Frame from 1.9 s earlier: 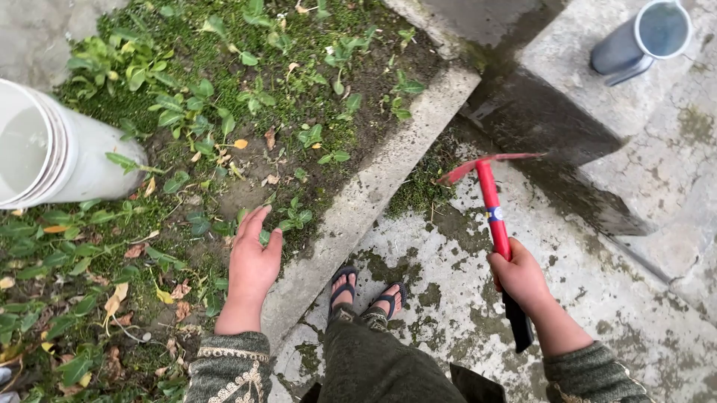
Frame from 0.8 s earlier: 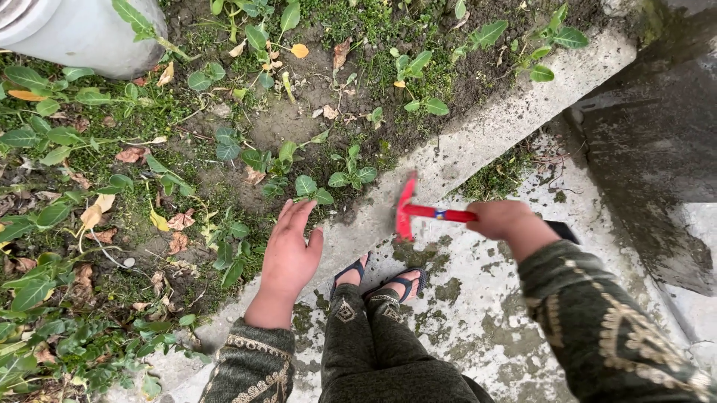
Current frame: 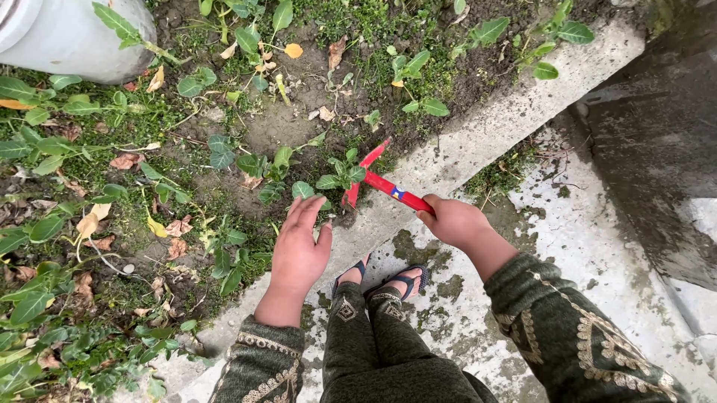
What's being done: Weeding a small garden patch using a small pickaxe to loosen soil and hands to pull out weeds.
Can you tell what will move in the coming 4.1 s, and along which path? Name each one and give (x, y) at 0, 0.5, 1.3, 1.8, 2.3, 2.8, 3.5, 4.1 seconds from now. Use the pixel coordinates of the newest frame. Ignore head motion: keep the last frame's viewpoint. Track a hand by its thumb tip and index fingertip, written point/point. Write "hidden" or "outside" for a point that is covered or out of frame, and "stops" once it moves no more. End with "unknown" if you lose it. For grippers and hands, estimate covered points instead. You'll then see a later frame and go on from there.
small red pickaxe with black grip: (398, 194) (417, 183) (439, 207) (447, 180) (559, 194) (414, 212) (551, 197) (397, 189)
left hand: (327, 226)/(325, 197) (325, 238)/(322, 209) (348, 230)/(347, 202) (350, 239)/(347, 210) (364, 227)/(359, 201) (351, 233)/(347, 206) (328, 227)/(326, 200) (302, 233)/(299, 207)
right hand: (420, 216)/(424, 206) (440, 200)/(445, 197) (465, 225)/(467, 217) (475, 197)/(476, 197) (577, 221)/(582, 224) (435, 222)/(447, 222) (566, 225)/(579, 235) (419, 198)/(434, 194)

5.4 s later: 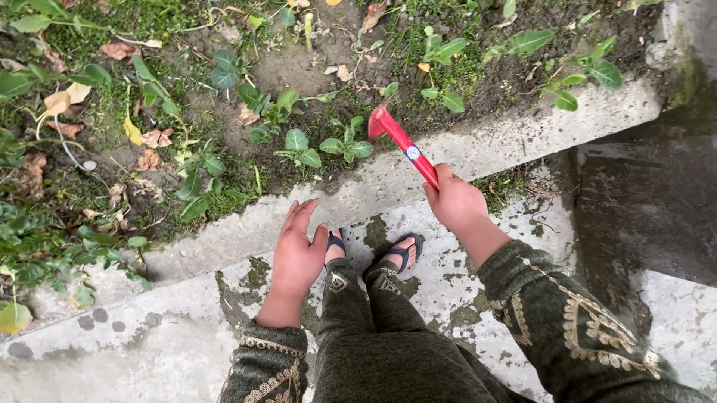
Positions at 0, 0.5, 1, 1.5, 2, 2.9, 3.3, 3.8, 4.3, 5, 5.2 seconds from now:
small red pickaxe with black grip: (413, 153) (502, 183) (502, 197) (424, 188) (605, 193) (607, 241) (580, 254) (591, 237) (544, 182) (403, 132) (493, 150)
left hand: (322, 228)/(318, 202) (317, 227)/(311, 200) (326, 213)/(319, 188) (324, 226)/(319, 201) (337, 206)/(327, 178) (343, 104)/(339, 79) (410, 87)/(410, 55) (445, 80)/(451, 46) (370, 59)/(385, 26) (266, 43)/(282, 24) (374, 72)/(387, 55)
right hand: (425, 190)/(436, 178) (512, 218)/(529, 217) (512, 237)/(517, 226) (448, 208)/(457, 206) (625, 218)/(637, 233) (576, 266)/(581, 275) (545, 278)/(550, 283) (557, 259)/(559, 264) (492, 206)/(497, 211) (367, 179)/(373, 169) (446, 196)/(455, 183)

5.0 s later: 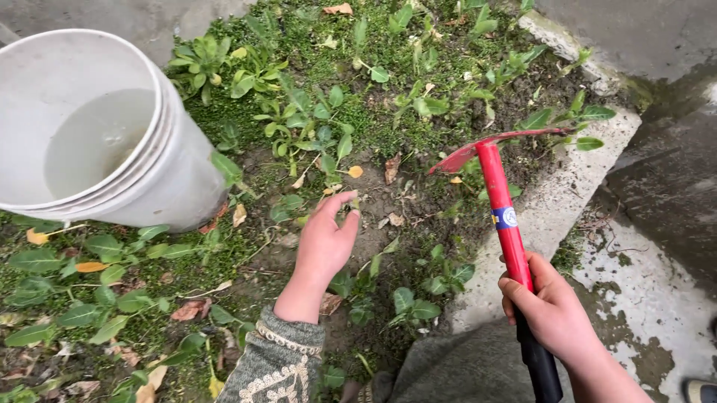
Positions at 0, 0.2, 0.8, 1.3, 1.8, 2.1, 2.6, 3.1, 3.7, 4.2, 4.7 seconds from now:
small red pickaxe with black grip: (505, 219) (591, 189) (555, 190) (460, 201) (477, 170) (459, 163) (437, 146) (442, 144) (447, 126) (440, 137) (440, 159)
left hand: (356, 212)/(355, 193) (456, 184)/(449, 170) (451, 139)/(443, 129) (379, 183)/(378, 173) (412, 156)/(415, 143) (387, 138)/(400, 118) (378, 135)/(388, 117) (376, 136)/(386, 118) (376, 137)/(388, 119) stops
right hand: (503, 281)/(499, 269) (592, 251)/(585, 236) (583, 244)/(576, 224) (493, 262)/(482, 221) (478, 224)/(487, 201) (458, 214)/(467, 192) (439, 188)/(447, 175) (441, 188)/(450, 176) (446, 172)/(452, 163) (442, 179)/(448, 173) (445, 199)/(450, 198)

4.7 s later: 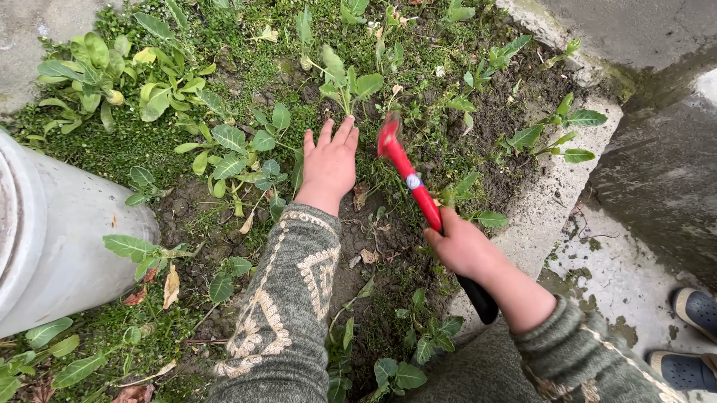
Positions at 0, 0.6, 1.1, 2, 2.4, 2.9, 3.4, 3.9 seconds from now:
small red pickaxe with black grip: (414, 182) (453, 218) (542, 246) (521, 230) (510, 234) stops
grassy weed clump with muddy roots: hidden (394, 182) (394, 182) (394, 182) (394, 182) (385, 195) (395, 190) (376, 196)
left hand: (340, 159)/(354, 131) (351, 168)/(365, 145) (376, 204)/(375, 171) (386, 180)/(384, 151) (368, 175)/(374, 173) (371, 196)/(365, 184) (379, 188)/(386, 181) (360, 197)/(367, 193)
right hand: (424, 237)/(429, 231) (468, 285)/(471, 254) (545, 314)/(547, 286) (474, 276)/(514, 250) (482, 278)/(501, 254) (484, 285)/(489, 265) (487, 293)/(491, 272) (484, 295)/(486, 275)

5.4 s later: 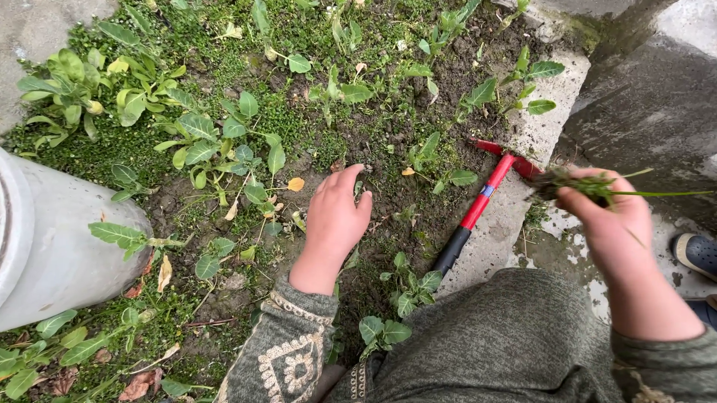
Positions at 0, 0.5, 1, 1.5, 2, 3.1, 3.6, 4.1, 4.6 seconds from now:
grassy weed clump with muddy roots: (578, 186) (627, 187) hidden hidden hidden hidden hidden hidden hidden
left hand: (370, 192)/(359, 163) (396, 188)/(391, 158) (338, 169)/(330, 153) (349, 176)/(343, 160) (362, 182)/(359, 166) (368, 185)/(368, 168) (377, 165)/(376, 154) (376, 155)/(374, 150) (377, 164)/(378, 145)
right hand: (559, 196)/(570, 179) (616, 194)/(641, 180) (553, 216)/(551, 198) (469, 253)/(469, 238) (472, 252)/(469, 238) (475, 256)/(473, 241) (472, 255)/(470, 240) (470, 253)/(466, 239) (464, 253)/(462, 232)

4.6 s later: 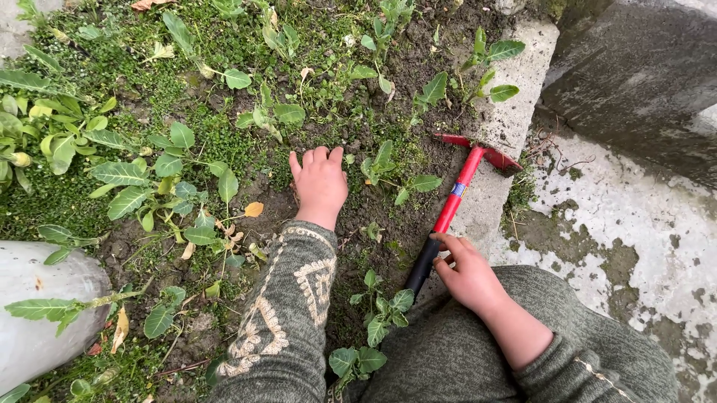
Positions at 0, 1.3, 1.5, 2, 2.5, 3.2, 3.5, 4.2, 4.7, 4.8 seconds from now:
small green weed tuft: hidden hidden hidden (324, 192) (394, 211) (530, 205) (574, 181) hidden hidden hidden
left hand: (340, 174)/(338, 153) (348, 179)/(342, 163) (348, 173)/(345, 169) (323, 195)/(320, 189) (394, 224)/(395, 217) (449, 240)/(444, 214) (354, 205)/(356, 194) (297, 182)/(293, 154) (287, 170)/(288, 164) (285, 169)/(287, 167)
right hand: (437, 261)/(433, 237) (444, 267)/(442, 247) (443, 266)/(442, 246) (438, 269)/(437, 252) (412, 273)/(409, 213) (533, 214)/(538, 200) (600, 183)/(609, 157) (450, 260)/(441, 246) stops

